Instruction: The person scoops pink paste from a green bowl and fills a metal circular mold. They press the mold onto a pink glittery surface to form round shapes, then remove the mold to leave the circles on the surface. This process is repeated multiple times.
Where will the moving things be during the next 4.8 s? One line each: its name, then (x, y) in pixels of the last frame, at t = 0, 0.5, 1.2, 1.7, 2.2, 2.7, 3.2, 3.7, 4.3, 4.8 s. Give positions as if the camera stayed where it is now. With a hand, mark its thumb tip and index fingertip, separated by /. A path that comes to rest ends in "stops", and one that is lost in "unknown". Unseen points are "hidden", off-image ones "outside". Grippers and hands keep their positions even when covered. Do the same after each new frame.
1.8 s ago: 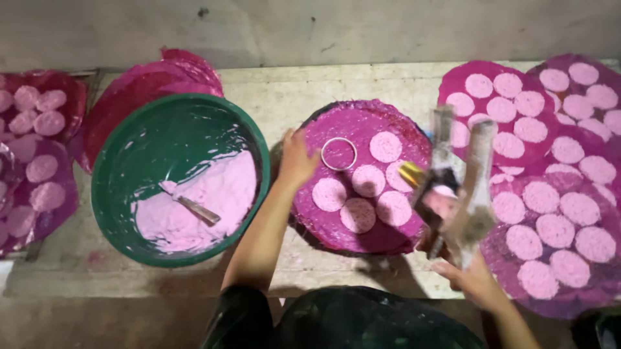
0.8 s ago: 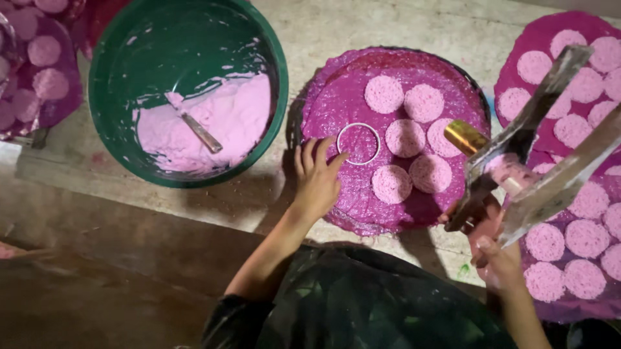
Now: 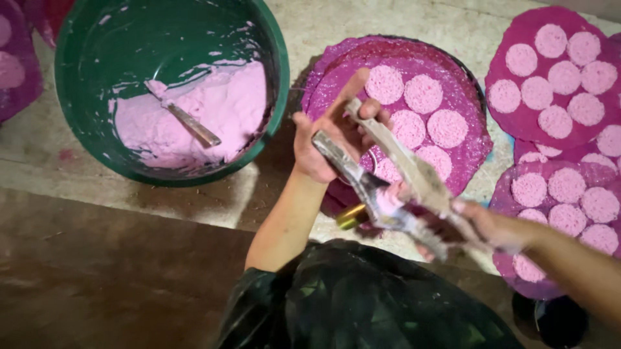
metal dough press with brass nozzle: (400, 194) (367, 144) (363, 135) (373, 132) (382, 125) (476, 141) (485, 143) (463, 138) (372, 109) (380, 100)
white ring mold: (359, 165) (359, 165) (359, 165) (359, 165) (359, 165) (359, 167) (360, 132) (368, 127) stops
left hand: (299, 114)/(361, 85) (267, 88)/(286, 89) (274, 74)/(290, 79) (291, 75)/(305, 79) (318, 106)/(338, 95) (367, 192)/(339, 144) (370, 157)/(341, 106) (381, 114)/(353, 78) (294, 53)/(304, 68) (311, 45)/(318, 62)
right hand: (448, 197)/(412, 231) (401, 150)/(412, 189) (391, 153)/(391, 155) (407, 144)/(411, 161) (419, 166)/(403, 151) (499, 192)/(458, 168) (518, 195)/(462, 171) (504, 177)/(452, 184) (402, 115)/(403, 133) (411, 109)/(420, 128)

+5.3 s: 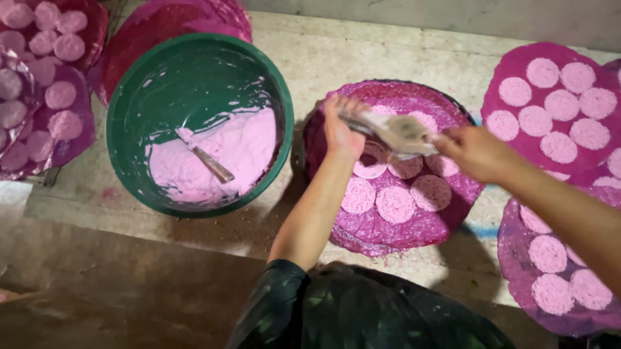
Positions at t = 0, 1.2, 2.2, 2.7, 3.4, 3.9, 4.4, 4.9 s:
metal dough press with brass nozzle: (400, 134) (534, 173) (523, 170) (343, 260) (56, 229) (51, 132) (88, 138) (97, 140)
long paste spatula: (210, 162) (210, 162) (210, 162) (210, 162) (210, 162) (197, 147) (221, 131) (239, 200)
left hand: (331, 91)/(343, 98) (347, 159)/(350, 156) (347, 171)/(352, 146) (352, 240)/(376, 217) (14, 263)/(56, 246) (83, 157)/(69, 138) (114, 153)/(89, 128) (125, 157)/(111, 138)
right hand: (434, 139)/(439, 154) (562, 228)/(500, 213) (549, 222)/(493, 211) (397, 306)/(421, 260) (137, 274)/(156, 246) (192, 166)/(208, 163) (215, 145)/(201, 138) (233, 219)/(209, 188)

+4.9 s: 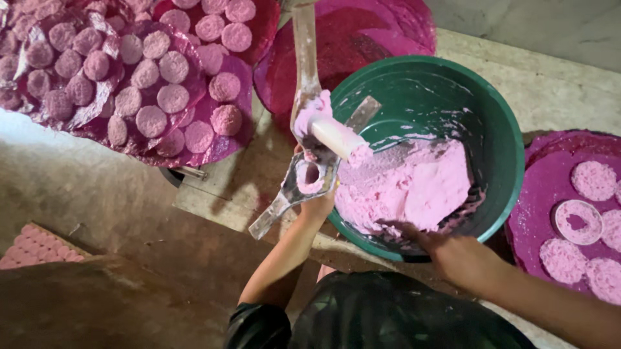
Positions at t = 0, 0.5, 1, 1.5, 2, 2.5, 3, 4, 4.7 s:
metal dough press with brass nozzle: (312, 150) (309, 140) (304, 128) (370, 179) (365, 174) (369, 171) (370, 176) (324, 150) (306, 140)
long paste spatula: (412, 233) (389, 208) (439, 153) (466, 196) (480, 205) (512, 170) (505, 197) (408, 165) (404, 150)
left hand: (334, 172)/(328, 151) (330, 162)/(327, 151) (320, 137)/(306, 109) (378, 192)/(379, 153) (363, 181)/(366, 140) (378, 177)/(380, 160) (382, 185)/(382, 153) (333, 160)/(328, 119) (338, 156)/(333, 130)
right hand: (434, 258)/(404, 218) (405, 220)/(384, 192) (477, 174)/(461, 163) (430, 212)/(414, 195) (425, 210)/(406, 188) (444, 200)/(428, 187) (442, 219)/(423, 190) (508, 226)/(465, 176) (459, 187)/(439, 151)

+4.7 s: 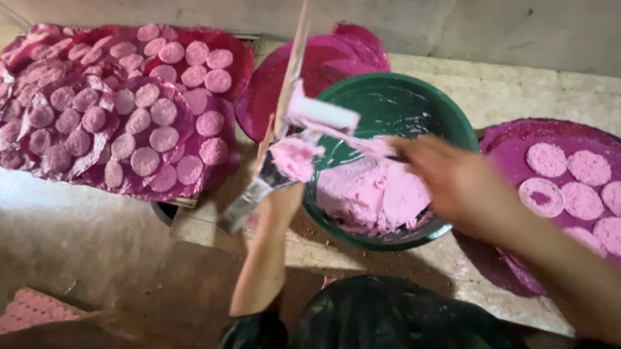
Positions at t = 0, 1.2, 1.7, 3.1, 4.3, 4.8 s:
metal dough press with brass nozzle: (286, 145) (432, 163) (548, 285) (603, 180) outside outside
long paste spatula: (374, 146) (402, 196) stops
round tray lined with glittery pink sheets: (561, 199) (561, 199) (561, 199) (561, 199) (569, 217) (604, 213)
left hand: (316, 157)/(309, 135) (395, 206)/(410, 200) (515, 273)/(517, 254) (548, 108)/(570, 117) (483, 169)/(475, 146) (523, 241)/(512, 202)
right hand: (416, 167)/(396, 139) (559, 161)/(510, 105) outside outside/(619, 234) outside outside

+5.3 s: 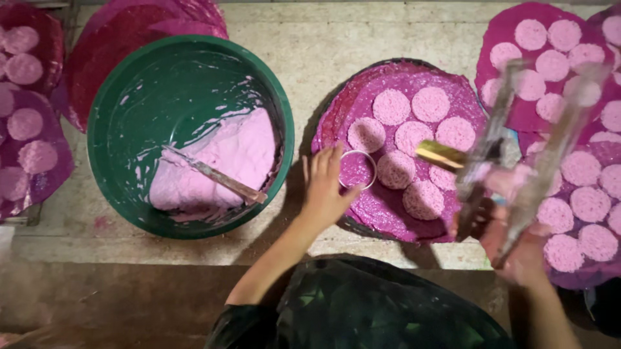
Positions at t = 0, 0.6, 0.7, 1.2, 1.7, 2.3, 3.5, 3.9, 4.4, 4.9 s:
metal dough press with brass nozzle: (500, 179) (369, 148) (366, 151) (371, 139) (381, 149) (366, 144) (497, 174) (506, 175) (515, 178) (458, 188)
white ring mold: (356, 171) (355, 169) (355, 169) (355, 169) (355, 169) (355, 169) (355, 168) (356, 164) (375, 184) (381, 206)
left hand: (364, 182)/(339, 137) (272, 98)/(293, 105) (269, 103)/(290, 111) (288, 96)/(302, 106) (302, 106)/(314, 112) (286, 89)/(310, 92) (360, 177)/(344, 148) (373, 187)/(341, 140) (390, 208)/(368, 155) (398, 223)/(386, 169)
right hand: (533, 196)/(471, 187) (403, 150)/(419, 180) (397, 154)/(415, 180) (401, 146)/(407, 151) (412, 151)/(425, 176) (400, 152)/(396, 162) (523, 213)/(473, 193) (532, 216)/(480, 194) (543, 217)/(490, 195) (453, 246)/(451, 218)

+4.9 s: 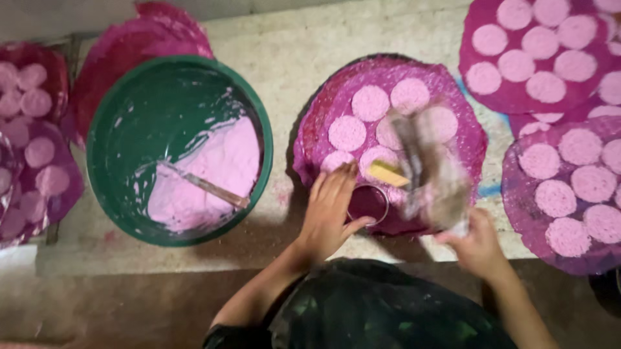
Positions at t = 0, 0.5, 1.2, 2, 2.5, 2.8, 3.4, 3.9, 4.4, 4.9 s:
metal dough press with brass nozzle: (432, 179) (250, 336) (33, 228) (60, 197) (54, 196) (93, 204) (104, 207) (99, 204) (17, 190) (21, 179)
long paste spatula: (207, 186) (207, 186) (207, 186) (176, 193) (148, 199) (161, 162) (143, 211) (141, 211) (93, 217) (113, 214)
left hand: (373, 220)/(354, 167) (242, 307)/(253, 301) (48, 273)/(72, 254) (83, 195)/(51, 185) (69, 193)/(20, 170) (111, 213)/(82, 185) (111, 216)/(104, 191) (118, 216)/(95, 185) (39, 189)/outside (51, 187)/(12, 164)
right hand: (431, 238)/(430, 210) outside/(273, 326) (106, 165)/(44, 157) (180, 208)/(173, 198) (130, 218)/(136, 208) (126, 198)/(127, 192) (94, 234)/(95, 220) (95, 234)/(91, 223) (113, 234)/(82, 214) (131, 230)/(110, 211)

